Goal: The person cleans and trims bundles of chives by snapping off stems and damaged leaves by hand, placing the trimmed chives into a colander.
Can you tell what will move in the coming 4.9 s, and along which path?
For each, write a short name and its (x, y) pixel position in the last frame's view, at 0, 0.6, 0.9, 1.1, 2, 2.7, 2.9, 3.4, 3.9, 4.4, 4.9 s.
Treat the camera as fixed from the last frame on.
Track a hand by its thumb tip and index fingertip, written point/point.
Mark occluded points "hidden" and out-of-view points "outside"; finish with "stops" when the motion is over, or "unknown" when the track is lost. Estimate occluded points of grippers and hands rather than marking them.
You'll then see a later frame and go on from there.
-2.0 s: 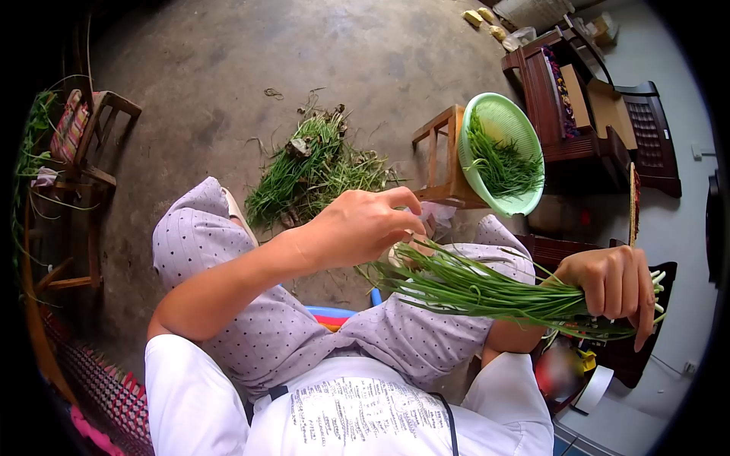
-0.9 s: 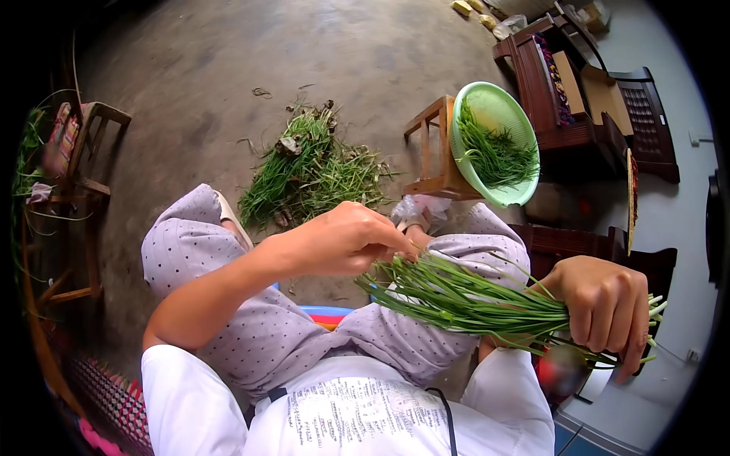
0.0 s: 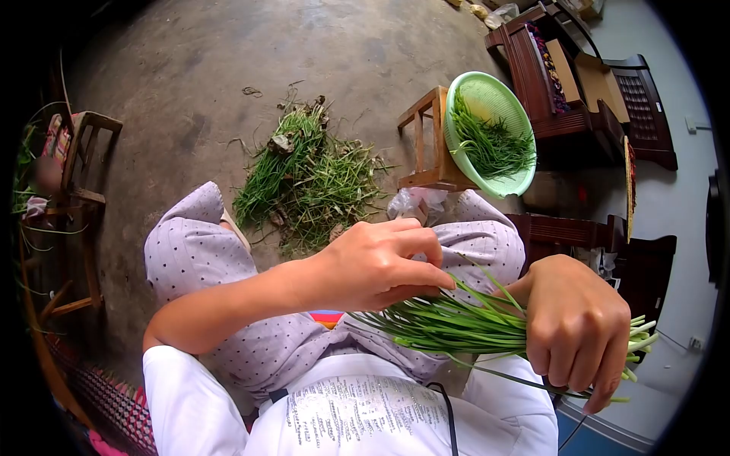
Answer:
bundle of cleaned green chives: (502, 328) (494, 338) (481, 339) (486, 325) (435, 166) (439, 172) (431, 157) (440, 142) (450, 140) (463, 138) (464, 139)
left hand: (430, 288)/(453, 281) (410, 240)/(419, 223) (451, 284)/(464, 273) (441, 254)/(441, 247) (426, 193)/(439, 203) (383, 131)/(433, 186) (358, 104)/(412, 141) (315, 90)/(391, 119) (335, 131)/(366, 148) (363, 177)/(368, 161) (368, 173)/(373, 161)
right hand: (600, 391)/(581, 401) (586, 405)/(568, 419) (585, 412)/(565, 421) (599, 402)/(583, 400) (484, 77)/(465, 92) (527, 85)/(526, 103) (525, 85)/(520, 104) (550, 104)/(546, 119) (557, 105)/(554, 117) stops

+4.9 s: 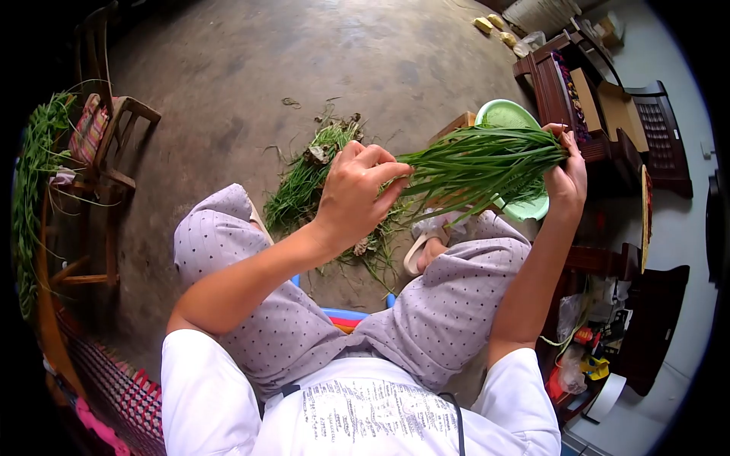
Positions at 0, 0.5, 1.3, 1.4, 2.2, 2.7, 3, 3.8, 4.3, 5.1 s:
bundle of cleaned green chives: (488, 161) (491, 163) (491, 162) (493, 165) (502, 197) (506, 205) (508, 206) (507, 204) (499, 193) (516, 136)
left hand: (402, 182)/(407, 171) (412, 184)/(410, 173) (389, 170)/(378, 166) (387, 176)/(376, 172) (408, 186)/(406, 191) (401, 200)/(396, 200) (413, 219)/(416, 216) (434, 227)/(438, 225) (422, 213)/(417, 211) (368, 150)/(370, 138)
right hand: (572, 130)/(572, 145) (569, 129)/(571, 143) (576, 128)/(577, 140) (577, 131)/(579, 141) (587, 125)/(587, 141) (592, 119)/(591, 142) (591, 118)/(592, 141) (582, 113)/(581, 137) (585, 112)/(580, 134) (628, 104)/(624, 132)

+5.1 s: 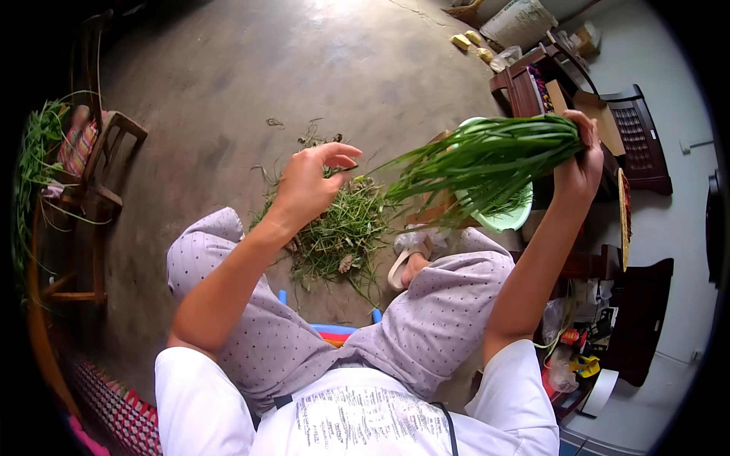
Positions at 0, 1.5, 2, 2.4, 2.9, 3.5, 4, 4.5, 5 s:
bundle of cleaned green chives: (490, 154) (505, 114) (504, 112) (497, 104) (500, 105) (506, 106) (506, 104) (503, 105) (500, 104)
left hand: (356, 172)/(356, 160) (413, 197)/(426, 188) (391, 219)/(405, 213) (435, 212)/(434, 185) (440, 206)/(439, 211) (422, 196)/(423, 205) (437, 230)/(433, 232) (440, 199)/(433, 189) (442, 199)/(437, 183)
right hand: (596, 116)/(592, 143) (585, 104)/(578, 117) (597, 111)/(593, 127) (593, 103)/(591, 120) (593, 100)/(592, 121) (594, 102)/(595, 124) (598, 106)/(599, 127) (595, 104)/(596, 124) (592, 101)/(592, 122)

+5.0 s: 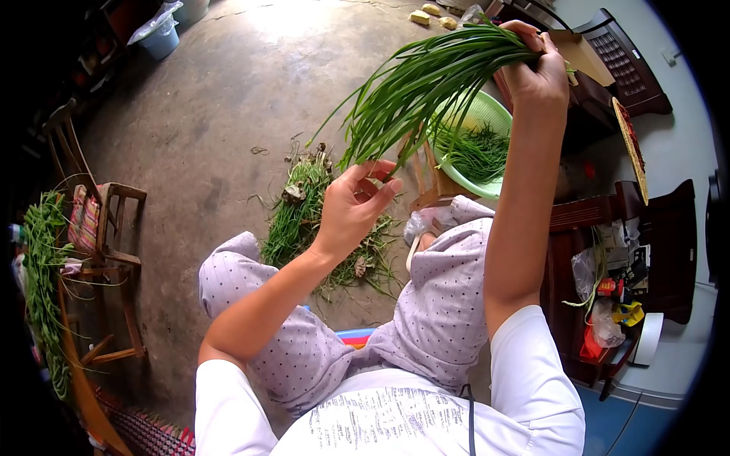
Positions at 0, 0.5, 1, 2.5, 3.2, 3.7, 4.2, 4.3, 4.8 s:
bundle of cleaned green chives: (439, 67) (437, 69) (448, 72) (464, 93) (486, 104) (520, 105) (476, 150) (474, 147) (470, 148)
left hand: (398, 186)/(392, 171) (393, 182)/(391, 176) (383, 194)/(384, 194) (343, 144)/(336, 140) (298, 152)/(298, 138) (299, 166)/(297, 154) (311, 170)/(310, 159) (311, 171)/(311, 159) (298, 182)/(300, 174)
right hand: (540, 28)/(545, 51) (535, 26)/(541, 50) (543, 30)/(550, 50) (547, 33)/(555, 43) (589, 42)/(591, 63) (500, 80)/(495, 78) (456, 145)/(454, 134) (453, 144)/(453, 133) (456, 150)/(454, 131)

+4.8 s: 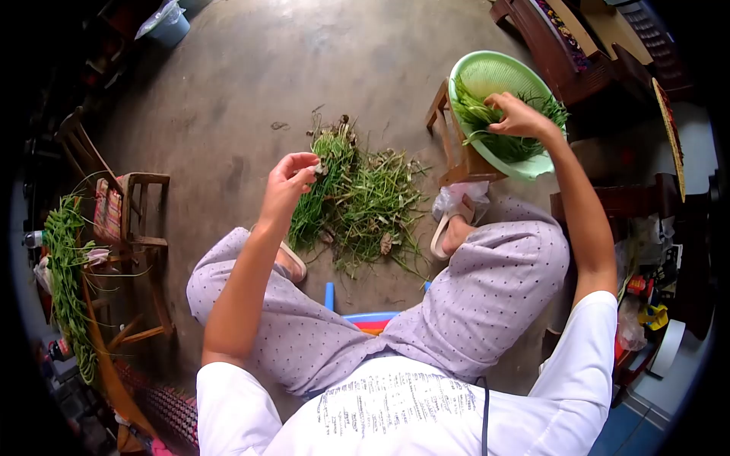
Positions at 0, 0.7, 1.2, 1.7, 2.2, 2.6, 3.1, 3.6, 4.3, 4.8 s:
single chive stalk: hidden hidden (412, 209) (388, 164) (380, 164) (436, 163) (388, 176) (368, 177) (348, 203) (348, 230)
left hand: (310, 165)/(313, 155) (357, 233)/(360, 200) (403, 278)/(407, 273) (398, 233)/(401, 244) (371, 214)/(396, 221) (365, 202)/(369, 187) (382, 195)/(387, 180) (357, 195)/(361, 193) (348, 200)/(359, 202) (343, 204)/(358, 212)
right hand: (491, 124)/(490, 103) (409, 218)/(414, 220) (414, 208)/(417, 211) (391, 140)/(390, 142) (405, 104)/(378, 129) (436, 81)/(393, 93) (388, 122)/(347, 130) (382, 153)/(386, 153) (355, 183)/(360, 180) (401, 131)/(396, 123)

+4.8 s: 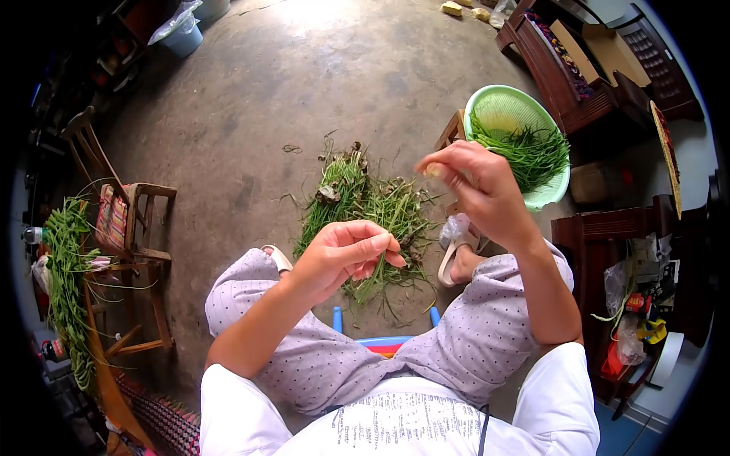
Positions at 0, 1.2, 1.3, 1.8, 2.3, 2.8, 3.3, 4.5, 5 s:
single chive stalk: (383, 260) (486, 162) (487, 157) (471, 153) (457, 145) (453, 148) (444, 160) hidden hidden
pile of chive trimmings: (390, 228) (390, 226) (398, 228) (410, 239) (401, 248) stops
large bunch of untrimmed chives: (334, 196) (334, 196) (334, 196) (334, 196) (341, 197) (349, 186) (345, 193) (341, 200) (339, 203)
handful of untrimmed chives: hidden hidden hidden hidden hidden hidden hidden (304, 196) (256, 154)
left hand: (380, 236)/(392, 244) (396, 253)/(388, 229) (403, 257)/(400, 234) (392, 236)/(383, 236) (338, 186)/(328, 193) (346, 182)/(334, 177) (335, 186)/(335, 185) (294, 186)/(303, 188) (227, 143)/(241, 144)
right hand: (435, 173)/(430, 164) (491, 124)/(481, 139) (492, 125)/(484, 134) (481, 121)/(472, 135) (468, 119)/(461, 134) (458, 121)/(452, 135) (442, 127)/(439, 139) (353, 186)/(349, 177) (348, 196)/(338, 188)

